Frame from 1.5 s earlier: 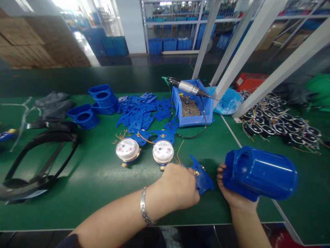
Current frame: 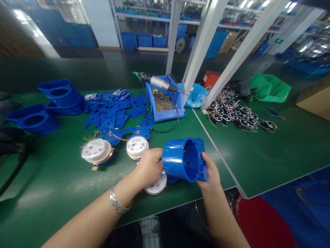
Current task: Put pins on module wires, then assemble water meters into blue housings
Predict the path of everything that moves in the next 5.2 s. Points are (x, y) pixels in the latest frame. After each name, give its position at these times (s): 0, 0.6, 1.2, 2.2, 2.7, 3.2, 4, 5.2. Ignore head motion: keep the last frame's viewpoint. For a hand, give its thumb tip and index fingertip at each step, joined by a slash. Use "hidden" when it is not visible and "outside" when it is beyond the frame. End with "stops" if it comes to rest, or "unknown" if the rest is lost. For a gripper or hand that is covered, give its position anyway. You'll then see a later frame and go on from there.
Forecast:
blue plastic meter housing: (185, 160) (178, 160) (192, 143) (177, 167) (177, 169) (170, 167) (169, 167) (166, 169)
left hand: (170, 160)/(173, 165) (170, 156)/(169, 157) (168, 154)/(168, 159) (169, 156)/(170, 157) (168, 156)/(168, 160) (167, 155)/(166, 157) (136, 149)/(142, 144) (149, 160)/(151, 145)
right hand: (200, 152)/(195, 151) (199, 151)/(193, 148) (194, 160)/(212, 144) (191, 175)/(204, 169) (193, 179)/(203, 168) (175, 177)/(194, 169) (183, 177)/(192, 166) (175, 158)/(176, 162)

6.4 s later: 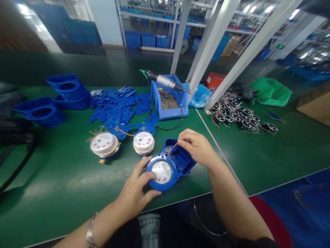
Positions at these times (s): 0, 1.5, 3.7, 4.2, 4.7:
blue plastic meter housing: (170, 165) (184, 167) (228, 129) stops
blue plastic meter housing: (67, 86) hidden (58, 78) (64, 61) (174, 151)
white-dial water meter with wires: (162, 172) (175, 186) (230, 135) stops
left hand: (157, 187)/(156, 178) (179, 171)/(171, 144) (77, 87)/(62, 73) (92, 92)/(85, 89) (157, 171)/(155, 171)
right hand: (178, 141)/(178, 145) (191, 175)/(190, 159) unknown

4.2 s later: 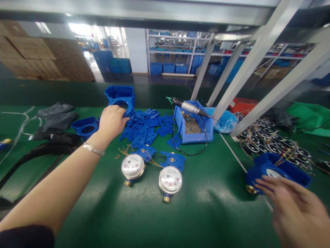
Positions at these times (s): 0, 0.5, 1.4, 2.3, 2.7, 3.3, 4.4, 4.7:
blue plastic meter housing: (120, 100) (208, 191) (212, 165) (207, 173) (195, 178) (190, 177) (187, 174) (186, 174)
white-dial water meter with wires: (171, 178) (171, 178) (178, 195) stops
left hand: (129, 119)/(125, 116) (190, 214)/(186, 212) (178, 203)/(184, 198) (184, 172)/(187, 173) unknown
right hand: (276, 185)/(280, 179) (224, 170)/(204, 149) (224, 151)/(213, 153) (219, 154)/(205, 156) (212, 158)/(202, 158) (207, 159)/(197, 159) stops

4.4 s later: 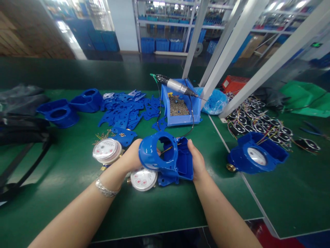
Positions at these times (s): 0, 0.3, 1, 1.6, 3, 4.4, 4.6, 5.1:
blue plastic meter housing: (166, 156) (165, 156) (164, 157) (161, 158) (161, 177) (157, 171) (156, 172) (156, 169)
left hand: (159, 159)/(160, 157) (158, 154)/(158, 152) (162, 153)/(159, 154) (153, 144)/(157, 138) (143, 171)/(150, 153) (151, 164)/(150, 145) (158, 160)/(158, 144) (156, 159)/(157, 146)
right hand: (188, 139)/(179, 139) (187, 139)/(178, 141) (187, 139)/(178, 140) (185, 137)/(177, 137) (172, 151)/(170, 157) (171, 147)/(166, 149) (173, 146)/(168, 145) (172, 140)/(167, 142)

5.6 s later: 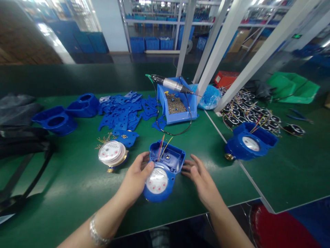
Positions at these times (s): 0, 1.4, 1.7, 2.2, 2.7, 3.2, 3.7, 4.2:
blue plastic meter housing: (163, 171) (169, 178) (168, 179) (169, 179) (196, 156) (216, 131) (213, 128) (213, 128)
blue plastic meter housing: (163, 171) (169, 178) (168, 179) (168, 179) (196, 156) (216, 131) (213, 128) (213, 128)
white-dial water meter with wires: (157, 180) (170, 188) (169, 189) (169, 189) (195, 164) (212, 133) (210, 130) (210, 130)
left hand: (154, 160)/(151, 152) (167, 171)/(150, 144) (160, 180)/(147, 159) (155, 184)/(149, 161) (182, 156)/(176, 144) (165, 169)/(166, 156) (72, 123)/(70, 113) (63, 119)/(63, 118)
right hand: (193, 164)/(191, 155) (183, 180)/(190, 159) (182, 192)/(187, 165) (182, 192)/(185, 166) (204, 166)/(209, 156) (219, 137)/(227, 135) unknown

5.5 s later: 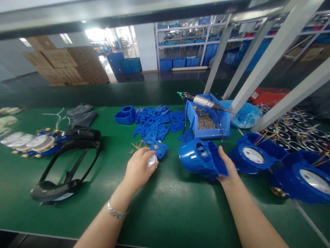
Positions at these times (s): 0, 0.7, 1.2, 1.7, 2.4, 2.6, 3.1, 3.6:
blue plastic meter housing: (203, 159) (201, 158) (201, 156) (194, 162) (180, 172) (180, 172) (179, 172) (176, 171)
white-dial water meter with wires: (151, 160) (153, 178) (156, 181) (164, 185) (164, 185) (164, 185) hidden hidden
left hand: (155, 163)/(155, 153) (155, 152)/(153, 157) (168, 167)/(172, 169) (172, 161)/(174, 162) (175, 164)/(173, 165) (174, 164)/(174, 163) stops
right hand: (217, 145)/(203, 148) (215, 146)/(203, 145) (213, 147)/(202, 147) (207, 151)/(194, 151) (200, 155)/(188, 154) (199, 155)/(187, 156) (197, 156)/(185, 159) (195, 157)/(183, 160)

